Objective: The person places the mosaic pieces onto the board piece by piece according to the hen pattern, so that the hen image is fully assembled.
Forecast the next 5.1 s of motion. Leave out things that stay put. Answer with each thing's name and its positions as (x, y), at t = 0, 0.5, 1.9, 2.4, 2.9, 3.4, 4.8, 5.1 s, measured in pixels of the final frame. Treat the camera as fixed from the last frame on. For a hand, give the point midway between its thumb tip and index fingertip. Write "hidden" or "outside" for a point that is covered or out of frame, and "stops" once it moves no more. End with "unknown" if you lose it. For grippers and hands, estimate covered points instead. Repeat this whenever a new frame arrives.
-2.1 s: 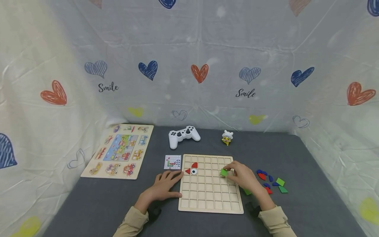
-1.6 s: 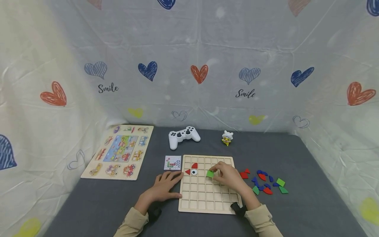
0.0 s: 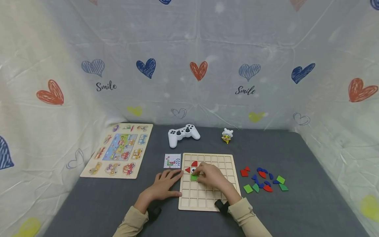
right hand: (193, 177) (198, 176) (234, 175) (249, 177) (266, 178) (279, 181) (281, 179) (276, 177)

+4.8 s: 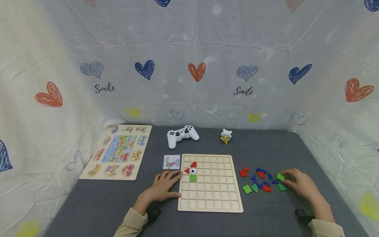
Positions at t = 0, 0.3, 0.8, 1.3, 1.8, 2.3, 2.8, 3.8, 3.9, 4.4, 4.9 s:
light green square tile: (281, 177) (276, 175) (260, 173) (245, 174) (231, 177) (216, 179) (203, 182) (193, 185) stops
right hand: (280, 179) (275, 177) (260, 174) (245, 175) (229, 178) (214, 181) (201, 184) (191, 187) (191, 187) (193, 188) (199, 187)

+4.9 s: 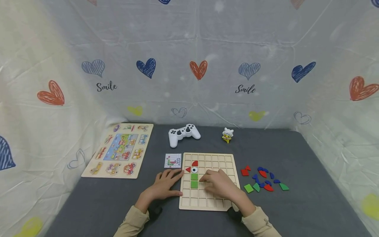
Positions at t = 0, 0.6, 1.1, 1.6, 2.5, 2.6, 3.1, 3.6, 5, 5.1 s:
dark green quarter-circle tile: (284, 187) (284, 187) (284, 187) (284, 187) (284, 187) (284, 187) (284, 190) (284, 190) (259, 182) (256, 182)
right hand: (201, 186) (216, 184) (233, 182) (253, 183) (279, 191) (280, 192) (283, 193) (281, 194) (258, 183) (255, 183)

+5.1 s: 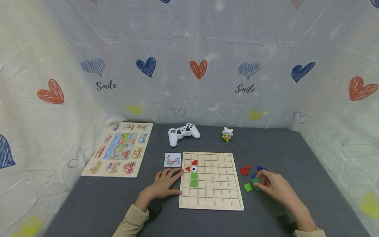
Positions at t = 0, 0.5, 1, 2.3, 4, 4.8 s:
dark green quarter-circle tile: (256, 181) (241, 182) (225, 185) (198, 191) (194, 192) (194, 192)
right hand: (254, 183) (239, 185) (223, 187) (196, 192) (194, 194) (210, 189)

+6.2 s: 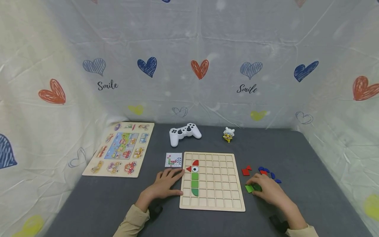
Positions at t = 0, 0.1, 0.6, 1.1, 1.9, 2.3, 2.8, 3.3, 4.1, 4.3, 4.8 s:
light green square tile: (249, 188) (249, 188) (248, 186) (238, 184) (216, 188) (207, 191) (204, 192) stops
right hand: (248, 191) (248, 191) (246, 188) (236, 186) (215, 191) (206, 193) (202, 194) (202, 194) (223, 190) (230, 189) (245, 190)

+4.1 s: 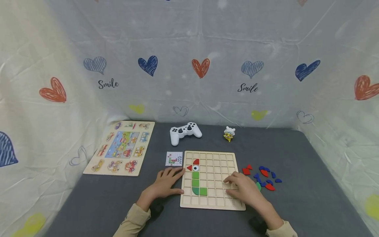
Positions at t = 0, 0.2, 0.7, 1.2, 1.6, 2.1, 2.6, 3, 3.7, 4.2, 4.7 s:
dark green quarter-circle tile: (258, 186) (258, 186) (258, 187) (258, 188) (256, 189) (245, 187) (228, 188) (221, 190) (211, 191) stops
right hand: (223, 189) (230, 188) (245, 189) (254, 191) (252, 191) (241, 189) (225, 190) (216, 192) (209, 192) (208, 192) (214, 189)

